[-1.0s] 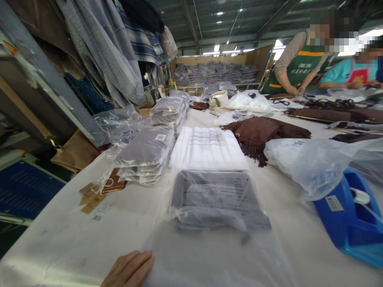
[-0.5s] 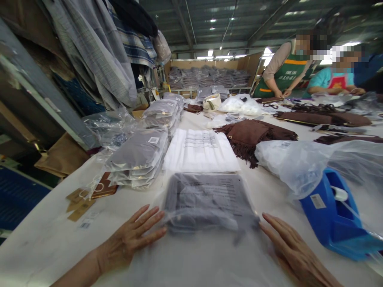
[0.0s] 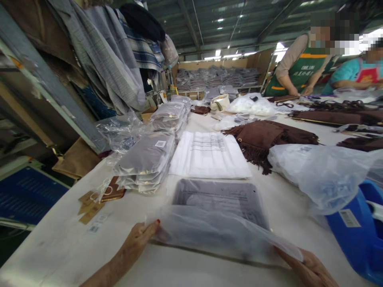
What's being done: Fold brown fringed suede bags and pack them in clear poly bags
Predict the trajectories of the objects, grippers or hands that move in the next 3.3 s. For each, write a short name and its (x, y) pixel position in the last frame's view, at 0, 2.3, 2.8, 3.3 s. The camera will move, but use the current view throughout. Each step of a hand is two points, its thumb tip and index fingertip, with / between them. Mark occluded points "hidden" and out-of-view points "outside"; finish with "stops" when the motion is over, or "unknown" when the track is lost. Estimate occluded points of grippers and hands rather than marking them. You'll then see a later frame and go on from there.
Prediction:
clear poly bag with folded suede bag inside: (219, 219) hidden hidden (211, 215)
right hand: (276, 247)/(265, 249) outside outside (325, 283)/outside

